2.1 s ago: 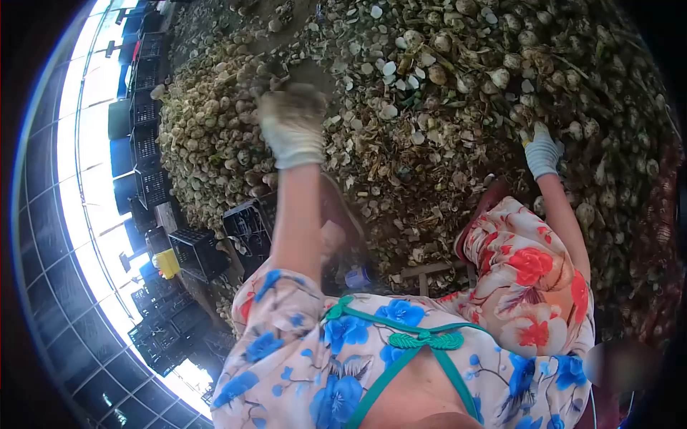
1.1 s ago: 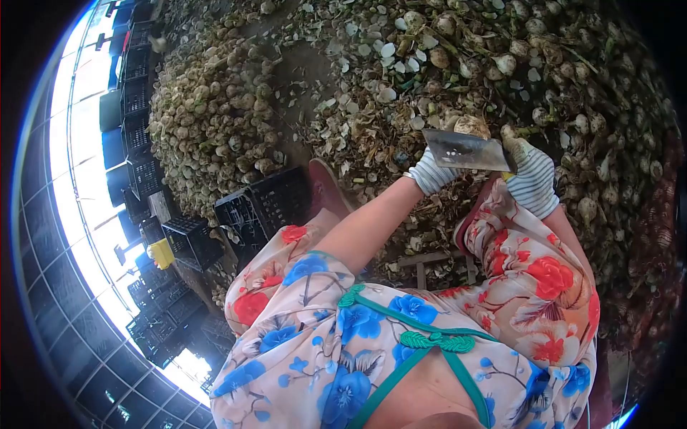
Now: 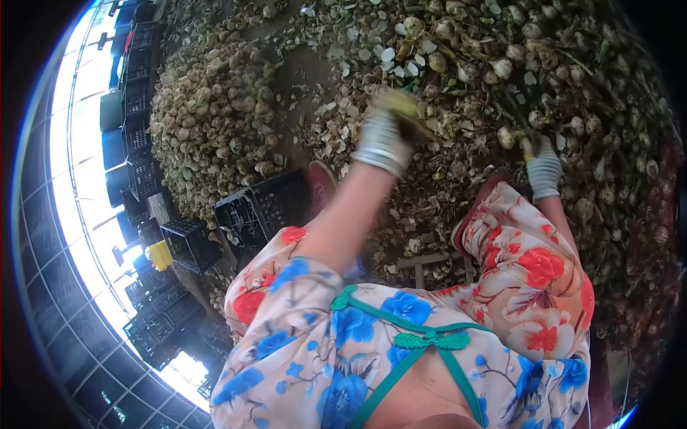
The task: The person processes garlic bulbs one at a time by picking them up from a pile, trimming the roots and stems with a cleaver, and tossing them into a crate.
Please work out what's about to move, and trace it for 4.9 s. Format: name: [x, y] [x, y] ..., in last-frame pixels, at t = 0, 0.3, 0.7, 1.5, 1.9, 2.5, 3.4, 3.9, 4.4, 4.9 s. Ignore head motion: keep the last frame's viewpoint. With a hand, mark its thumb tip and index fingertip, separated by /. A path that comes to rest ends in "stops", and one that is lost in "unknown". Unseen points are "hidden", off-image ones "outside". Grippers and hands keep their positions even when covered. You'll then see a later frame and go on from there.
steel cleaver with wooden handle: [517, 118] [507, 118] [516, 104] [473, 150] [464, 151] [451, 153] [509, 127] [533, 113] [471, 146] [515, 137]
garlic bulb: [393, 103] [142, 111] hidden hidden hidden hidden hidden hidden hidden hidden
garlic bulb: [507, 137] [507, 136] [476, 144] [458, 142] [456, 136] [430, 112] [287, 96] hidden hidden hidden
garlic bulb: [537, 119] [537, 119] [537, 119] [537, 119] [537, 119] [537, 119] [537, 119] [514, 119] [467, 123] [474, 147]
left hand: [370, 90]/[379, 91] [242, 111]/[262, 96] [482, 165]/[477, 128] [459, 132]/[471, 134] [452, 122]/[458, 122] [437, 103]/[452, 110] [271, 99]/[291, 91] [450, 130]/[461, 138] [450, 126]/[470, 129] [463, 126]/[476, 129]
right hand: [526, 140]/[533, 135] [513, 142]/[520, 129] [503, 145]/[500, 136] [499, 171]/[500, 155] [520, 154]/[532, 142] [489, 159]/[487, 148] [526, 150]/[536, 142] [527, 135]/[537, 130] [507, 165]/[510, 143] [520, 150]/[527, 142]

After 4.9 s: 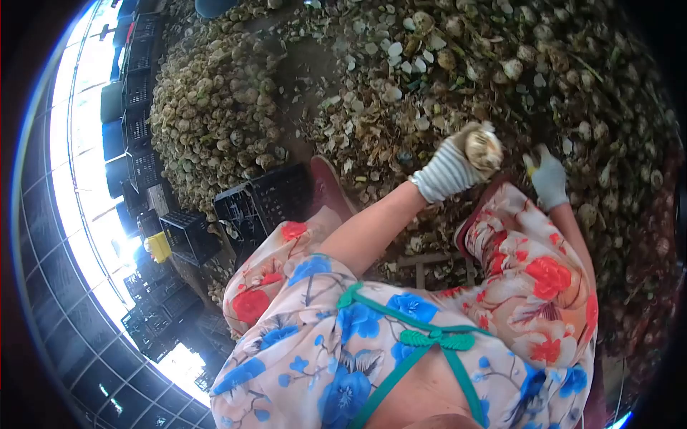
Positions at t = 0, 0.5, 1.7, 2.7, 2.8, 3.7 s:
steel cleaver with wooden handle: [523, 139] [478, 154] [516, 118] hidden hidden [499, 130]
garlic bulb: [483, 149] [468, 135] [287, 79] hidden hidden hidden
garlic bulb: hidden hidden hidden [434, 62] [467, 128] [455, 130]
left hand: [473, 127]/[486, 130] [470, 142]/[479, 142] [280, 84]/[303, 79] [464, 123]/[467, 91] [464, 141]/[462, 121] [450, 115]/[461, 114]
right hand: [527, 153]/[534, 144] [508, 164]/[510, 148] [527, 137]/[535, 130] [491, 108]/[498, 98] [480, 139]/[485, 130] [519, 157]/[525, 149]

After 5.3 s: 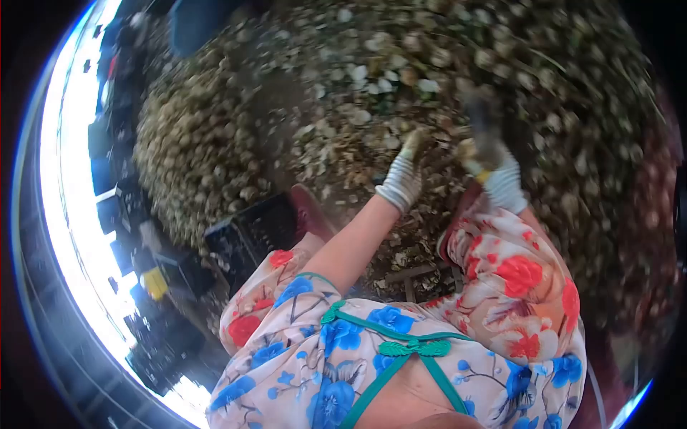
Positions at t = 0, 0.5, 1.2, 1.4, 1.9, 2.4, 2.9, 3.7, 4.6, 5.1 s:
steel cleaver with wooden handle: [483, 120] [607, 266] [529, 349] [539, 324] [572, 235] [480, 163] hidden hidden hidden hidden
left hand: [413, 132]/[430, 138] [389, 155]/[395, 153] [412, 177]/[421, 175] [411, 186]/[424, 181] [584, 262]/[576, 251] [486, 164]/[484, 146] [435, 195]/[440, 173] [393, 223]/[401, 200] unknown
right hand: [473, 156]/[475, 139] [583, 290]/[595, 281] [509, 366]/[512, 358] [521, 332]/[524, 331] [539, 245]/[551, 235] [503, 298]/[505, 300] [496, 278]/[497, 277] [556, 290]/[550, 290] [493, 352]/[496, 332] [479, 339]/[482, 331]

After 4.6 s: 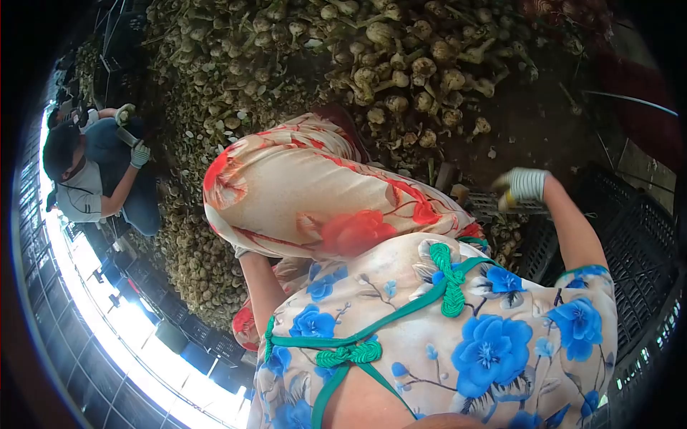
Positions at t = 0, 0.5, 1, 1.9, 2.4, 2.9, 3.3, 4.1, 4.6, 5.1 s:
steel cleaver with wooden handle: hidden hidden [225, 215] [213, 190] [205, 125] [277, 53] [286, 55] [199, 55] [240, 122] [263, 77]
black plastic crate: [509, 231] [508, 240] [514, 208] [556, 151] hidden hidden hidden hidden hidden hidden
garlic bulb: hidden hidden hidden hidden hidden [195, 134] [198, 125] [209, 123] [229, 112] [201, 131]
right hand: [507, 209]/[497, 188] [495, 212]/[490, 201] [530, 184]/[533, 171] [602, 93]/[604, 88] [251, 87]/[224, 62] [297, 63]/[302, 50] [302, 64]/[306, 58] [223, 83]/[220, 76] [254, 89]/[242, 85] [273, 75]/[272, 68]

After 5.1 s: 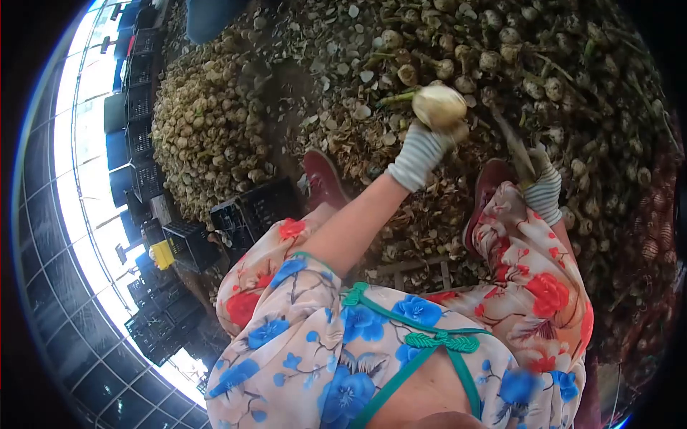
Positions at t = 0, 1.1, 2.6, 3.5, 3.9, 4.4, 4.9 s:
steel cleaver with wooden handle: [513, 145] [508, 131] [498, 142] [512, 135] [495, 128] [484, 131] [470, 122]
garlic bulb: hidden [409, 81] [417, 97] [139, 121] hidden hidden hidden
garlic bulb: [408, 74] [408, 74] [408, 74] [408, 74] [417, 87] [436, 107] [453, 107]
left hand: [446, 110]/[460, 116] [409, 88]/[410, 76] [450, 99]/[451, 104] [363, 54]/[369, 51] [421, 98]/[409, 74] [423, 118]/[433, 92] [448, 129]/[447, 108]
right hand: [521, 164]/[526, 156] [517, 162]/[522, 158] [510, 162]/[516, 148] [516, 144]/[523, 142] [508, 169]/[518, 165] [498, 156]/[507, 152] [494, 153]/[501, 142]

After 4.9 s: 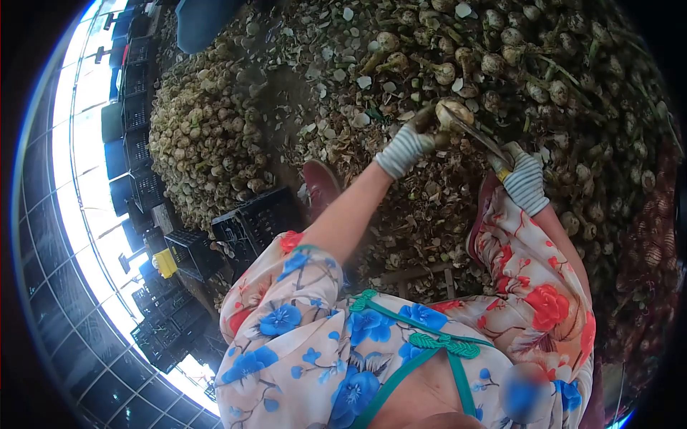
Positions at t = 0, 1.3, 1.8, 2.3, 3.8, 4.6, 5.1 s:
steel cleaver with wooden handle: [472, 131] [455, 185] [495, 128] [508, 136] [501, 149] [473, 153] [465, 169]
garlic bulb: [454, 114] [418, 98] [441, 130] hidden hidden hidden hidden
garlic bulb: hidden hidden hidden hidden [404, 72] [465, 135] [433, 124]
left hand: [450, 137]/[448, 115] [423, 95]/[435, 103] [424, 120]/[430, 121] [340, 63]/[340, 57] [403, 77]/[405, 76] [454, 147]/[466, 143] [453, 109]/[472, 124]
right hand: [497, 163]/[505, 151] [496, 182]/[499, 172] [519, 150]/[524, 139] [517, 161]/[527, 150] [517, 177]/[524, 171] [504, 170]/[508, 152] [503, 183]/[504, 165]

